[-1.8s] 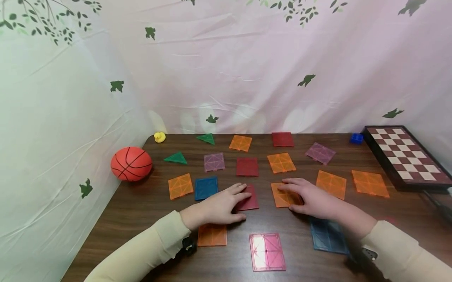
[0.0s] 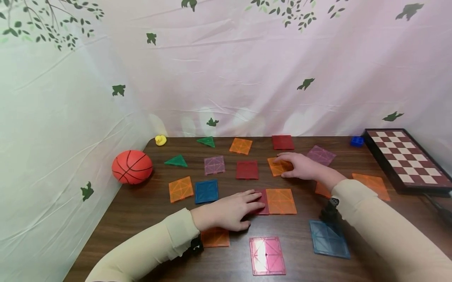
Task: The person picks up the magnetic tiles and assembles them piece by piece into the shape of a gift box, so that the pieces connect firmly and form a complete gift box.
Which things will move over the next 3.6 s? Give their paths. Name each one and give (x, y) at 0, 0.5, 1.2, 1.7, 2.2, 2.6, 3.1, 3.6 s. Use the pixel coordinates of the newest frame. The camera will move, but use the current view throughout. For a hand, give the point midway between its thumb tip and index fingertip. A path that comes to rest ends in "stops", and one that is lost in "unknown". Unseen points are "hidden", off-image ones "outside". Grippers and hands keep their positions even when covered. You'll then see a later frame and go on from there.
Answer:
orange square tile: (280, 166) (277, 175) stops
red square tile: (247, 170) (247, 170) (247, 170) (248, 170) (250, 173) (252, 178) stops
right hand: (282, 169) (278, 179) (277, 194) (280, 202) (279, 201) (278, 201) (287, 193) (328, 191)

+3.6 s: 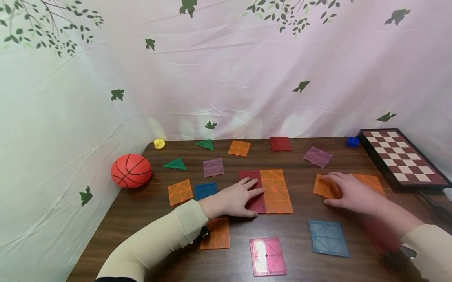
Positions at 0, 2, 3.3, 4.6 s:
orange square tile: (328, 186) (298, 178) stops
orange square tile: (369, 184) (369, 184) (364, 185) (311, 200)
right hand: (326, 191) (300, 182) (353, 179) (311, 206)

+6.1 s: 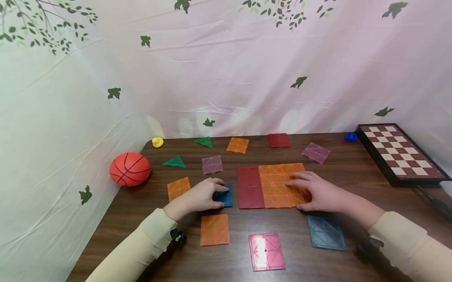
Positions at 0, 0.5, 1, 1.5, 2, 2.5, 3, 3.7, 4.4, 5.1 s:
purple square tile: (212, 164) (212, 164) (214, 164) (218, 166) (225, 174) stops
red square tile: (279, 140) (279, 140) (279, 140) (279, 140) (279, 140) (279, 140) (279, 140) (278, 140) (268, 152) (266, 158)
left hand: (229, 199) (235, 201) (223, 171) (223, 171) (232, 178) (238, 187) (241, 196) stops
right hand: (295, 198) (296, 198) (295, 197) (295, 197) (295, 197) (295, 197) (288, 158) (282, 144) (271, 156) (258, 149)

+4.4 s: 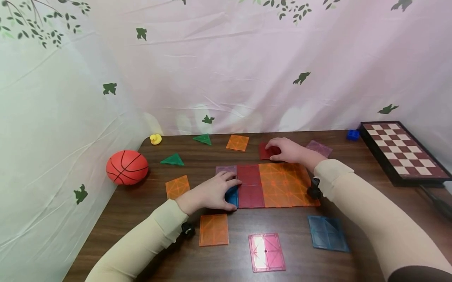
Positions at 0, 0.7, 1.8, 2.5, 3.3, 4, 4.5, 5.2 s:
orange square tile: (237, 143) (237, 143) (245, 152) (247, 157) stops
pink square tile: (267, 252) (267, 252) (267, 252) (267, 252) (267, 252) (270, 252) (281, 235) (283, 223)
left hand: (242, 197) (242, 197) (243, 197) (243, 197) (244, 198) (274, 259) (288, 241) (286, 228)
right hand: (272, 154) (259, 147) (252, 153) (257, 159) (296, 187) unknown

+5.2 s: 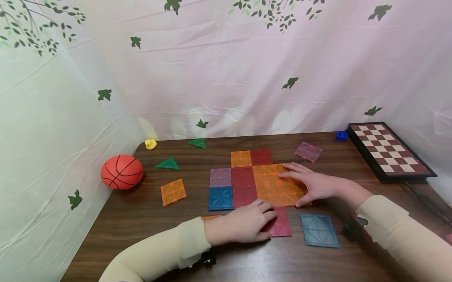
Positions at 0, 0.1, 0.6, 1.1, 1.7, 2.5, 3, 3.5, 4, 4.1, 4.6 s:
orange square tile: (287, 172) (287, 172) (287, 172) (287, 172) (287, 172) (287, 172) (287, 172) (284, 168) (281, 167) stops
orange square tile: (296, 193) (296, 193) (296, 193) (296, 193) (296, 193) (296, 193) (295, 194) (293, 188) (286, 186) stops
pink square tile: (275, 222) (275, 221) (275, 221) (275, 221) (275, 221) (277, 221) (277, 221) (277, 218) (279, 207) (279, 203) (278, 202)
orange square tile: (209, 219) (210, 221) (212, 231) (224, 233) (248, 223) (255, 224) (258, 227) (259, 225) hidden hidden hidden
left hand: (278, 226) (271, 223) (221, 233) (232, 240) (254, 229) (270, 224) (271, 224) (272, 222) (277, 211) stops

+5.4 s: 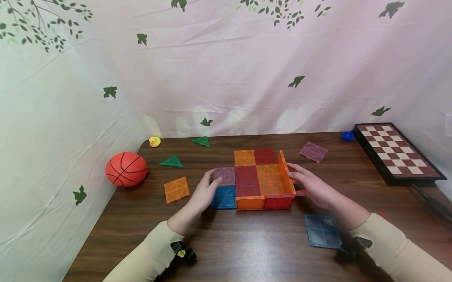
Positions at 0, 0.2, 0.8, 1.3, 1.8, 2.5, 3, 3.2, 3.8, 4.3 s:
red square tile: (248, 192) (248, 192) (248, 192) (248, 192) (248, 192) (243, 185) (237, 177) (235, 177) (235, 177) (235, 173)
orange square tile: (273, 190) (273, 190) (273, 190) (273, 190) (273, 190) (266, 191) (247, 191) (241, 190) (240, 190) (235, 186)
orange square tile: (268, 174) (268, 174) (268, 174) (268, 174) (268, 174) (269, 174) (265, 181) (263, 183) stops
red square tile: (246, 175) (246, 175) (246, 175) (246, 175) (246, 175) (247, 171) (254, 168) (255, 169) stops
orange square tile: (283, 165) (283, 165) (283, 165) (283, 165) (283, 165) (283, 168) (275, 189) (273, 194) (273, 193) (265, 197)
orange square tile: (289, 185) (289, 185) (289, 185) (289, 185) (289, 185) (282, 189) (252, 203) (246, 202) (247, 202) (238, 199)
dark blue square tile: (224, 197) (224, 197) (226, 193) (232, 190) (234, 189) (228, 178) (228, 163) (230, 161) (230, 160) (234, 156)
purple square tile: (224, 176) (225, 176) (226, 171) (232, 167) (234, 166) (235, 159) (246, 153) (250, 154) (250, 154) (256, 154)
red square tile: (265, 156) (265, 156) (265, 156) (265, 156) (265, 156) (272, 157) (283, 171) (282, 177) (287, 182) (287, 189)
orange square tile: (244, 157) (244, 157) (244, 157) (244, 157) (244, 157) (250, 154) (271, 160) (275, 164) (275, 164) (280, 169)
pink square tile: (280, 202) (280, 202) (280, 202) (280, 202) (280, 202) (267, 204) (234, 199) (229, 195) (228, 194) (223, 188)
orange square tile: (251, 204) (251, 204) (251, 204) (251, 204) (251, 204) (240, 197) (222, 177) (222, 173) (221, 172) (222, 166)
left hand: (222, 174) (222, 176) (223, 178) (236, 180) (236, 186) (230, 184) (222, 164) (221, 160) (223, 177) (225, 170)
right hand: (291, 168) (292, 168) (291, 168) (291, 168) (292, 158) (290, 158) (293, 181) (292, 183) (295, 157) (298, 166)

